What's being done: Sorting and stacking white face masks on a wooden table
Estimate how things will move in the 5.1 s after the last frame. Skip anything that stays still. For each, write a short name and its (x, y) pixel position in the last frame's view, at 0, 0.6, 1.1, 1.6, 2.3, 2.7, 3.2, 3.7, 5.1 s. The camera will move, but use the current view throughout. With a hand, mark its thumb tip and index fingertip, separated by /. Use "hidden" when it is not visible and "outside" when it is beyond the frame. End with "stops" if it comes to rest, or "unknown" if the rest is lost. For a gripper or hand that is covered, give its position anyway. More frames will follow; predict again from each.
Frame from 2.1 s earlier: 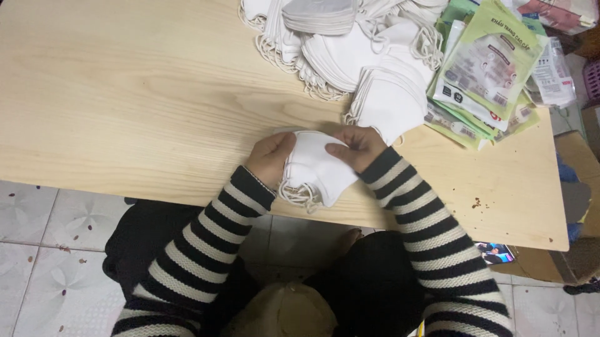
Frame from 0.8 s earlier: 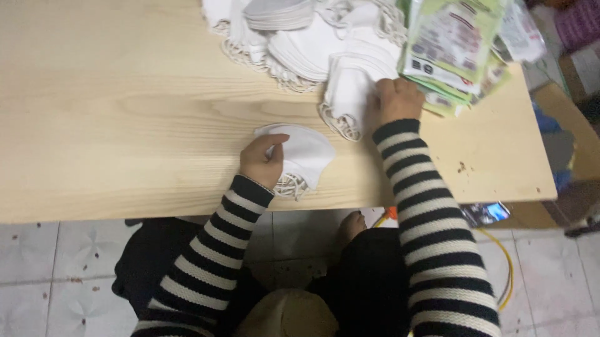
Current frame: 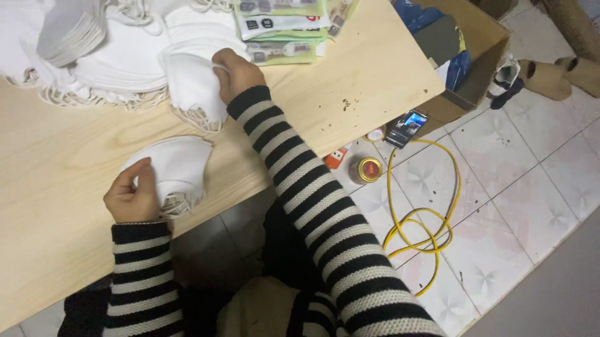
small stack of white face masks: (176, 168) (194, 160) (188, 167) (187, 155) (164, 154) (156, 158) (156, 158) (167, 160) (132, 154)
white face mask: (197, 86) (211, 88) (192, 160) (187, 148) hidden hidden hidden hidden hidden
white face mask: hidden hidden (217, 87) (217, 87) (209, 93) (207, 101) (177, 135) (147, 153) (109, 150)
left hand: (145, 165)/(147, 160) (167, 150)/(168, 146) (159, 153)/(168, 158) (143, 146)/(141, 142) (120, 153)/(119, 147) (108, 153)/(110, 146) (115, 150)/(128, 142) (130, 155)/(142, 155) (88, 156)/(97, 145)
right hand: (219, 68)/(216, 61) (236, 67)/(231, 69) (192, 136)/(195, 128) (225, 95)/(230, 64) (233, 83)/(233, 77) (228, 102)/(229, 79) (194, 112)/(194, 102) (169, 133)/(171, 122) (217, 110)/(209, 74)

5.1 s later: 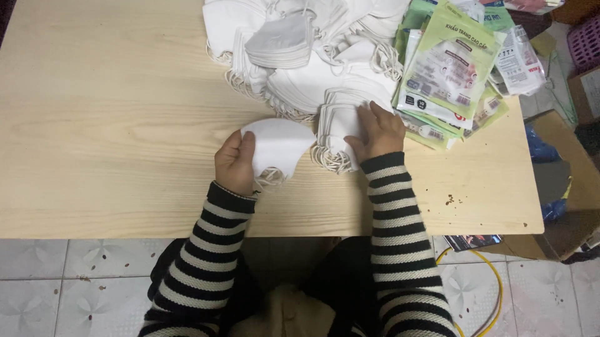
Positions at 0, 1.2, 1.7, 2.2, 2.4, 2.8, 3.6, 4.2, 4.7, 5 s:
small stack of white face masks: (277, 147) (284, 149) (297, 173) (297, 171) (293, 163) (290, 161) (283, 157) (295, 174) (293, 166) (291, 165)
white face mask: (347, 129) (326, 162) (303, 175) (298, 172) (293, 162) (290, 160) hidden hidden hidden hidden
white face mask: hidden hidden (350, 132) (350, 132) (350, 132) (345, 133) (317, 168) (298, 177) (290, 167) (288, 165)
left hand: (248, 132)/(257, 126) (264, 144)/(274, 137) (286, 155)/(297, 156) (292, 159)/(296, 159) (277, 150)/(284, 155) (274, 145)/(283, 149) (265, 149)/(274, 149) (288, 155)/(294, 159) (276, 148)/(285, 148) (274, 146)/(284, 148)
right hand: (347, 140)/(361, 109) (336, 146)/(344, 138) (306, 160)/(312, 153) (301, 159)/(308, 149) (340, 130)/(353, 115) (349, 136)/(362, 119) (322, 162)/(330, 132) (299, 171)/(306, 153) (349, 138)/(363, 119) (349, 138)/(359, 123)

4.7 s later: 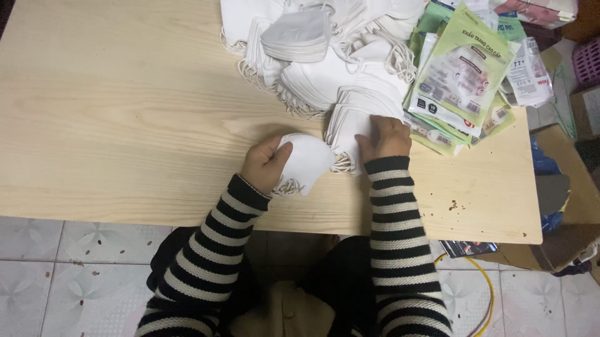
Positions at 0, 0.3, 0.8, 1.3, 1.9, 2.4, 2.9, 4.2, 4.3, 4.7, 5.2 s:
small stack of white face masks: (305, 161) (302, 160) (301, 159) (297, 150) (298, 167) (300, 168) (297, 163) (305, 158) (303, 156) (295, 153) (310, 161)
white face mask: (307, 160) (304, 159) (302, 158) (298, 149) hidden hidden hidden hidden hidden hidden hidden
white face mask: (360, 132) (360, 132) (358, 136) (358, 156) (318, 172) (314, 170) (321, 172) (307, 158) (304, 155) hidden hidden
white face mask: hidden hidden hidden hidden (363, 123) (363, 123) (363, 123) (356, 130) (358, 131) (334, 158) (313, 160)
left hand: (289, 141)/(298, 142) (287, 140)/(296, 142) (286, 139)/(295, 140) (276, 132)/(282, 124) (293, 141)/(301, 144) (298, 148)/(304, 148) (292, 140)/(300, 136) (285, 143)/(301, 137) (286, 145)/(297, 137) (292, 140)/(294, 137) (294, 141)/(295, 141)
right hand: (359, 137)/(375, 119) (359, 138)/(370, 123) (362, 137)/(373, 123) (371, 142)/(381, 129) (327, 152)/(334, 143) (327, 146)/(334, 141) (327, 152)/(333, 144) (367, 130)/(379, 121) (373, 129)/(382, 127) (331, 149)/(344, 137) (358, 128)/(367, 117)

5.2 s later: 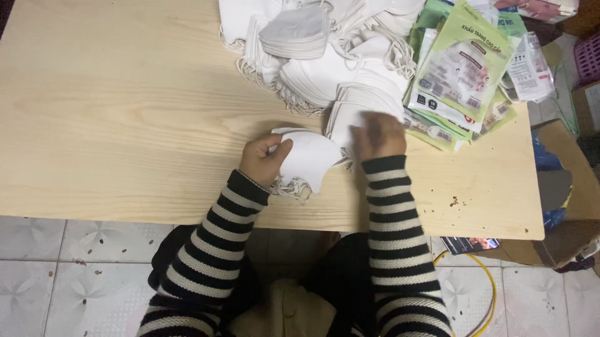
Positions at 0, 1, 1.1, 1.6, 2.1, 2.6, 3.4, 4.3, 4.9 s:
small stack of white face masks: (307, 159) (298, 152) (298, 150) (295, 157) (306, 157) (307, 161) (301, 162) (318, 155) (307, 158)
white face mask: (310, 158) (299, 150) (299, 149) hidden hidden hidden hidden hidden hidden
white face mask: (354, 124) (349, 131) (353, 131) (318, 159) (307, 156) (308, 160) hidden hidden hidden
white face mask: hidden hidden hidden (362, 118) (362, 118) (355, 127) (317, 163) (326, 155) hidden
white face mask: hidden hidden hidden hidden hidden hidden (358, 118) (360, 120) (330, 152)
left hand: (291, 140)/(292, 140) (274, 132)/(283, 125) (273, 132)/(281, 125) (282, 133)/(294, 132) (288, 141)/(299, 137) (283, 137)/(293, 129) (288, 139)/(300, 137) (298, 136)/(306, 130) (289, 139)/(297, 139)
right hand: (355, 125)/(365, 114) (368, 128)/(376, 121) (374, 123)/(382, 121) (326, 149)/(333, 128) (314, 148)/(322, 130) (363, 134)/(379, 116) (330, 145)/(336, 138) (374, 121)/(383, 107) (342, 138)/(346, 137)

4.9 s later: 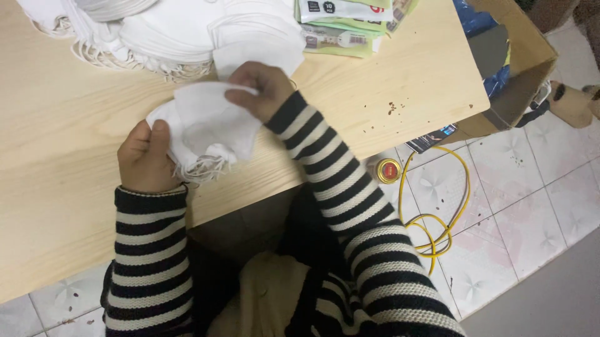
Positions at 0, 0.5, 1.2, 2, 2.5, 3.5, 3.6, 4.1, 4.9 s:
white face mask: (216, 117) (206, 132) (206, 131) hidden hidden hidden hidden hidden hidden
white face mask: hidden (257, 58) (236, 75) (206, 132) (196, 136) hidden hidden hidden hidden
white face mask: hidden hidden hidden (243, 66) (236, 76) (214, 130) (211, 133) (206, 136) (200, 139)
white face mask: hidden hidden hidden hidden hidden (240, 58) (240, 58) (240, 58) (248, 91)
left hand: (162, 121)/(173, 117) (170, 124)/(175, 113) (169, 123)/(177, 115) (164, 121)/(173, 116) (166, 122)/(174, 118) (166, 125)/(173, 113) (169, 123)/(178, 113) (172, 125)/(178, 117) (173, 128)/(177, 117)
right hand: (226, 94)/(231, 90) (229, 82)/(222, 85) (260, 72)/(252, 49) (221, 101)/(225, 96) (248, 63)/(250, 48) (222, 105)/(228, 102) (222, 108)/(230, 107) (267, 69)/(276, 34) (262, 48)/(265, 46)

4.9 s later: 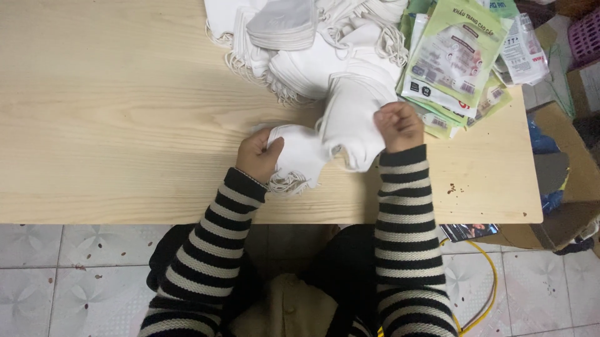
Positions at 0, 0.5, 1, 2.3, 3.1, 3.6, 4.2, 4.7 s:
white face mask: (354, 133) (305, 152) (304, 152) (303, 160) (302, 159) hidden hidden hidden
white face mask: hidden (356, 105) (356, 105) (356, 105) (350, 126) (303, 156) (318, 152) (315, 155)
left hand: (281, 139)/(286, 131) (275, 129)/(283, 131) (273, 130)/(280, 131) (283, 139)/(286, 132) (277, 144)/(268, 115) (275, 129)/(268, 119) (285, 135)/(279, 100) (276, 140)/(291, 135)
right hand: (378, 106)/(382, 105) (323, 134)/(328, 131) (329, 136)/(338, 135) (347, 115)/(365, 101) (343, 127)/(352, 121) (312, 152)/(320, 146) (363, 114)/(394, 87) (385, 111)/(389, 94)

